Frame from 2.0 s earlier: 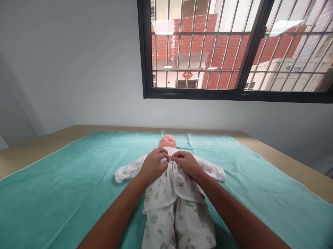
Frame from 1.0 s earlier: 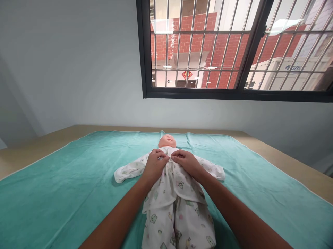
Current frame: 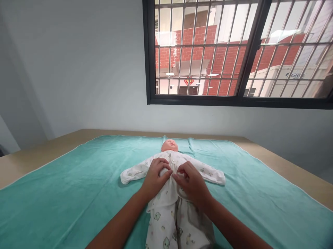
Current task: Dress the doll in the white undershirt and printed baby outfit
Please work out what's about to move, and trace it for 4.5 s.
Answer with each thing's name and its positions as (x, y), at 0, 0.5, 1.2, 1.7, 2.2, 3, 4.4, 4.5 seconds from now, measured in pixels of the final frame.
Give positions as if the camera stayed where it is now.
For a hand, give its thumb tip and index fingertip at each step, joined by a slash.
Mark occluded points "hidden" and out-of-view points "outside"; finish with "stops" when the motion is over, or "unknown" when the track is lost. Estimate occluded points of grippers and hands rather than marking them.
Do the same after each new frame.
left hand: (171, 171)/(172, 171) (174, 175)/(176, 174) (176, 170)/(175, 173) (176, 174)/(174, 169) (175, 174)/(175, 169) (169, 171)/(176, 171) (125, 163)/(124, 163) (124, 162)/(123, 161)
right hand: (175, 174)/(179, 175) (180, 176)/(178, 178) (178, 173)/(177, 172) (176, 182)/(174, 175) (179, 173)/(178, 173) (185, 175)/(178, 173) (218, 170)/(218, 169) (219, 169)/(218, 168)

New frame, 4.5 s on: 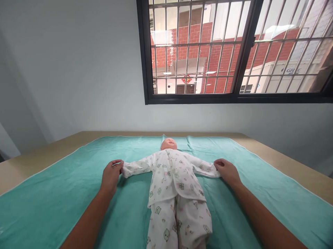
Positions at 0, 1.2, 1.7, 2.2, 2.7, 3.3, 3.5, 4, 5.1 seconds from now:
left hand: (125, 162)/(123, 161) (119, 166)/(118, 168) (125, 168)/(126, 163) (135, 166)/(136, 164) (135, 166)/(136, 166) stops
right hand: (217, 165)/(216, 164) (222, 167)/(219, 161) (214, 164)/(211, 158) (175, 153)/(171, 154) (174, 155)/(170, 153) (173, 155)/(170, 151) (173, 155)/(170, 151) (173, 155)/(168, 149) (171, 153)/(164, 155)

